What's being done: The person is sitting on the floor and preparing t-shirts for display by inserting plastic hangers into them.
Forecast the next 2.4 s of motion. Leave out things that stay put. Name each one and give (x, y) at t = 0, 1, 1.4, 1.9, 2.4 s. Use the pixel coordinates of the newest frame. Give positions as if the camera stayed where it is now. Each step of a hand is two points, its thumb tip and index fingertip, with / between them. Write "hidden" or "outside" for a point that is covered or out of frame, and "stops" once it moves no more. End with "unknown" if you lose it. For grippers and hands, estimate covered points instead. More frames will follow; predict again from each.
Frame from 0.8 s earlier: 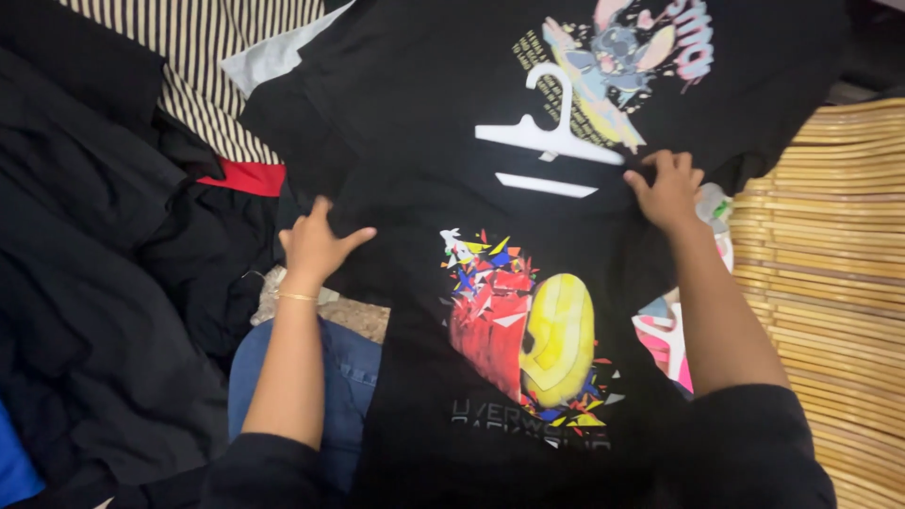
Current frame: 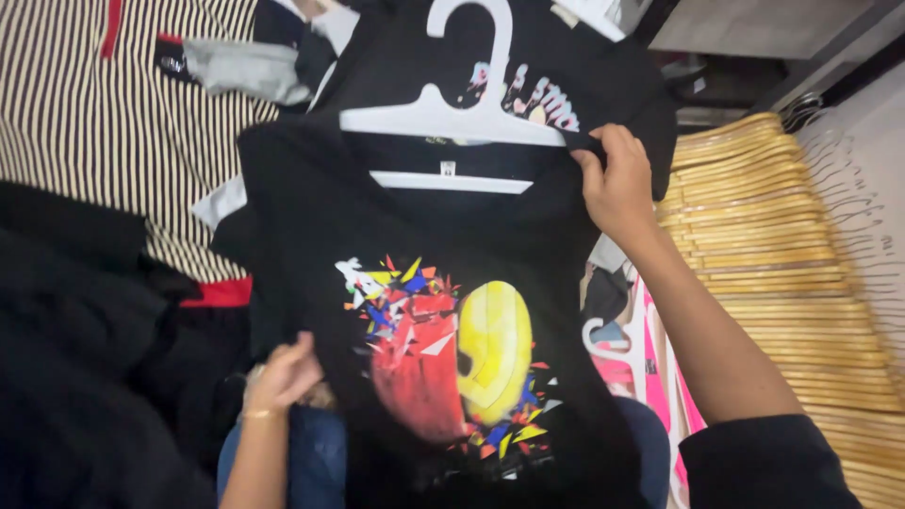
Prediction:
black t-shirt with red and yellow print: (450, 361) (483, 117) (495, 121) (476, 117) (484, 92)
white plastic hanger: (455, 127) outside outside outside outside
left hand: (313, 323)/(301, 358) (290, 230)/(237, 185) (229, 212)/(200, 193) (451, 301)/(439, 257) (448, 302)/(435, 254)
right hand: (576, 150)/(588, 143) (733, 94)/(763, 106) (770, 107)/(793, 95) (650, 16)/(673, 5) outside

